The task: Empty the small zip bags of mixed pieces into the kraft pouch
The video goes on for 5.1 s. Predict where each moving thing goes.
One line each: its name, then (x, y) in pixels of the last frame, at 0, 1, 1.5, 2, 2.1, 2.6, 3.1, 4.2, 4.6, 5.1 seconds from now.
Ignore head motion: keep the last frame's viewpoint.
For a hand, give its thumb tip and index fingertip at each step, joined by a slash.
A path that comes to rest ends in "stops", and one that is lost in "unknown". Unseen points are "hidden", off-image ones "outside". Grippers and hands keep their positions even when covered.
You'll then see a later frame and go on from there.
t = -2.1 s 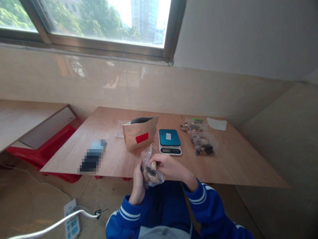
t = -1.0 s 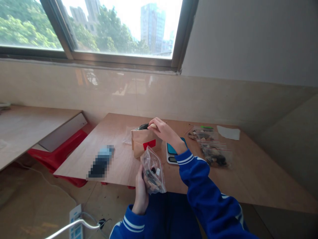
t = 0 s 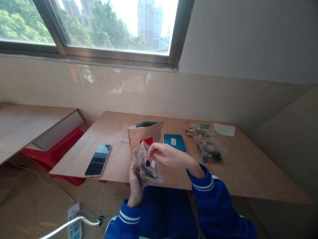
bunch of tan and dark dried slices: hidden hidden hidden (150, 153) (151, 148) (145, 124) (144, 124) hidden hidden hidden
left hand: (135, 161)/(144, 157) (138, 162)/(140, 154) (133, 162)/(135, 156) unknown
right hand: (155, 153)/(149, 156) (144, 179)/(141, 171) (146, 172)/(145, 166) (152, 153)/(152, 149) (155, 147)/(155, 144) (146, 127)/(147, 121) (147, 125)/(146, 125) (151, 172)/(136, 170) (147, 172)/(138, 169) (148, 172)/(146, 167)

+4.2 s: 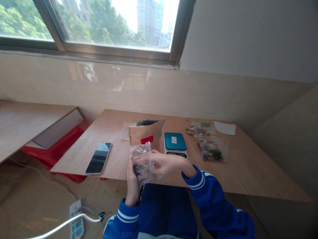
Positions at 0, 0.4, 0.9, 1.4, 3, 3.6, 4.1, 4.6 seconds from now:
bunch of brown dried pieces: hidden hidden (152, 162) (151, 132) hidden hidden hidden hidden
right hand: (152, 170)/(137, 168) (148, 170)/(139, 167) (150, 170)/(147, 165) (151, 136)/(147, 130) (141, 181)/(134, 174) (144, 185)/(141, 182) (149, 182)/(142, 179) (149, 176)/(142, 175)

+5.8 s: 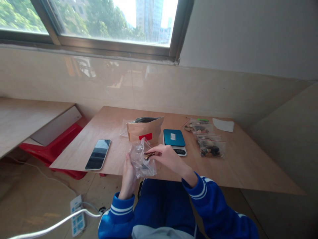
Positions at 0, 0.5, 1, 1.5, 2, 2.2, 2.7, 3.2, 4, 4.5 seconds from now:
clear zip bag of mixed pieces: (143, 160) (141, 159) (141, 158) (140, 158) (139, 158) (140, 158) (140, 158) (144, 160) (107, 137) (122, 125)
bunch of thin brown dried slices: (151, 155) (147, 117) hidden hidden hidden hidden hidden hidden hidden hidden
small black dried piece: hidden hidden hidden hidden (145, 158) (147, 121) hidden hidden hidden hidden
right hand: (150, 157)/(145, 155) (145, 117)/(141, 115) (147, 121)/(142, 120) (146, 157)/(141, 160) (145, 155)/(145, 156) (151, 118)/(150, 119) (152, 122)/(145, 121) (145, 143)/(144, 140) (193, 135)/(187, 133) (214, 143)/(213, 142)

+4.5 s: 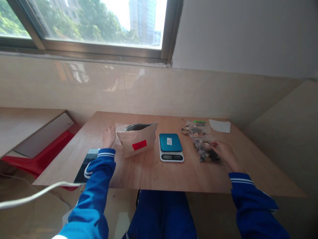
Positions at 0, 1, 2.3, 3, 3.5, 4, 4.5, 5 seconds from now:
clear zip bag of mixed pieces: (208, 152) (156, 185) (165, 200) (160, 186) (155, 183) (148, 180) (147, 178) (146, 177)
bunch of tan and dark dried slices: hidden hidden hidden hidden hidden (154, 174) (155, 168) (155, 162)
left hand: (115, 127)/(115, 128) (162, 179)/(165, 181) unknown
right hand: (212, 146)/(210, 145) (164, 183)/(165, 187) (178, 176)/(176, 172) (159, 183)/(157, 166) (152, 183)/(152, 172) (149, 180)/(150, 169) (155, 171)/(156, 161) (159, 165)/(159, 155)

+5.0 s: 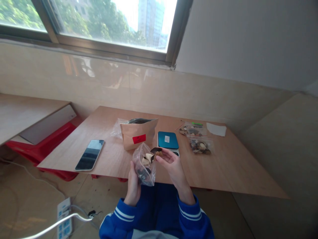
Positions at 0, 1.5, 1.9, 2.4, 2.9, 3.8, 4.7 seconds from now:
clear zip bag of mixed pieces: (144, 165) (135, 161) (134, 162) (137, 161) (138, 157) (142, 157) (134, 158)
bunch of tan and dark dried slices: (153, 154) (136, 118) (140, 117) hidden hidden hidden hidden
bunch of dark dried pieces: hidden hidden hidden (138, 168) (142, 167) (142, 160) (150, 117)
left hand: (133, 160)/(143, 158) (124, 157)/(135, 154) (124, 159)/(132, 154) (124, 158)/(130, 149) (137, 169)/(131, 151) (134, 161)/(136, 162) (122, 160)/(123, 158)
right hand: (156, 156)/(157, 148) (141, 124)/(133, 120) (142, 117)/(139, 117) (145, 138)/(139, 143) (146, 164)/(141, 162) (142, 167)/(139, 157) (150, 124)/(148, 113)

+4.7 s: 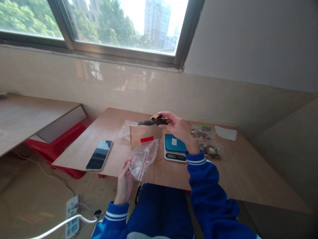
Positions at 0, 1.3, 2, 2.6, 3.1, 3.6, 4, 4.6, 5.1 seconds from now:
clear zip bag of mixed pieces: (143, 160) (147, 166) (153, 161) (108, 142) (127, 129) stops
clear zip bag of mixed pieces: (211, 151) (211, 151) (211, 151) (211, 151) (210, 149) (196, 155) (172, 164) (180, 176) (181, 175)
kraft pouch with red label: (146, 135) (148, 146) (148, 137) stops
left hand: (130, 162)/(131, 160) (136, 165)/(133, 160) (139, 167)/(141, 159) (101, 138)/(97, 137) (122, 126)/(120, 123) (173, 171)/(177, 174) (169, 169)/(169, 173) (168, 175)/(167, 187) (154, 170)/(159, 160)
right hand: (159, 127)/(157, 116) (164, 133)/(165, 130) (158, 150)/(159, 145) (195, 138)/(191, 138) (211, 143)/(213, 148) (198, 149)/(192, 150) (169, 169)/(166, 172) (181, 160)/(180, 163) (188, 154)/(187, 156)

